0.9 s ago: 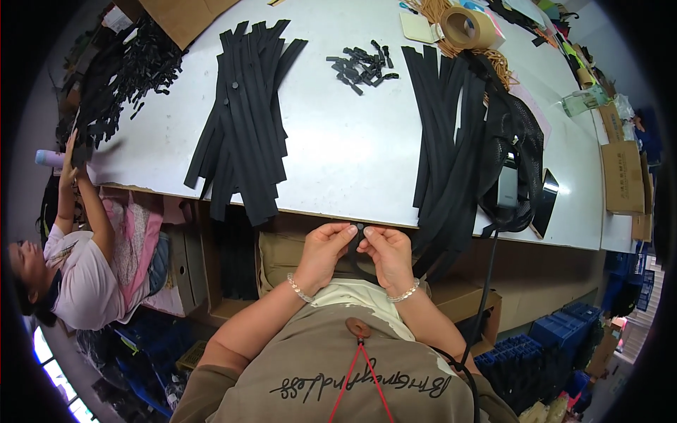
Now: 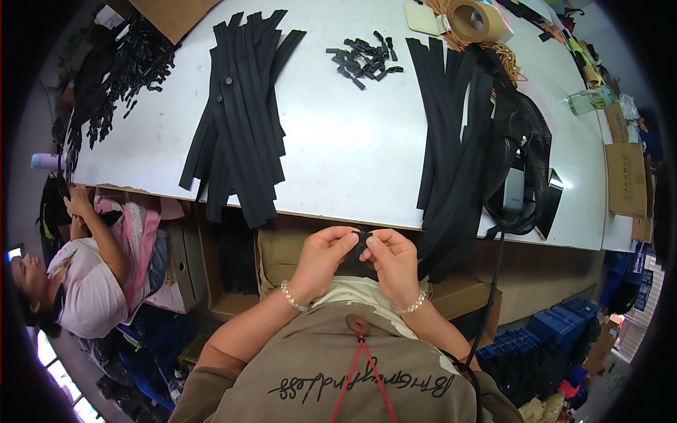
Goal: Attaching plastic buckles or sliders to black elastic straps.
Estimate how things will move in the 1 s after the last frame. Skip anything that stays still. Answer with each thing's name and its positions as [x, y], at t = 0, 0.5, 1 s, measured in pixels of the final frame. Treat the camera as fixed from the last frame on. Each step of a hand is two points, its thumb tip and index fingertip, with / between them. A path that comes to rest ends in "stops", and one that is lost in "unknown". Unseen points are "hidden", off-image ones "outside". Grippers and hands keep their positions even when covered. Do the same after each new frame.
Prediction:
left hand: [353, 238]/[357, 235] [358, 251]/[360, 243] [362, 260]/[364, 256]
right hand: [372, 240]/[369, 238] [377, 251]/[377, 244] [378, 259]/[381, 253]

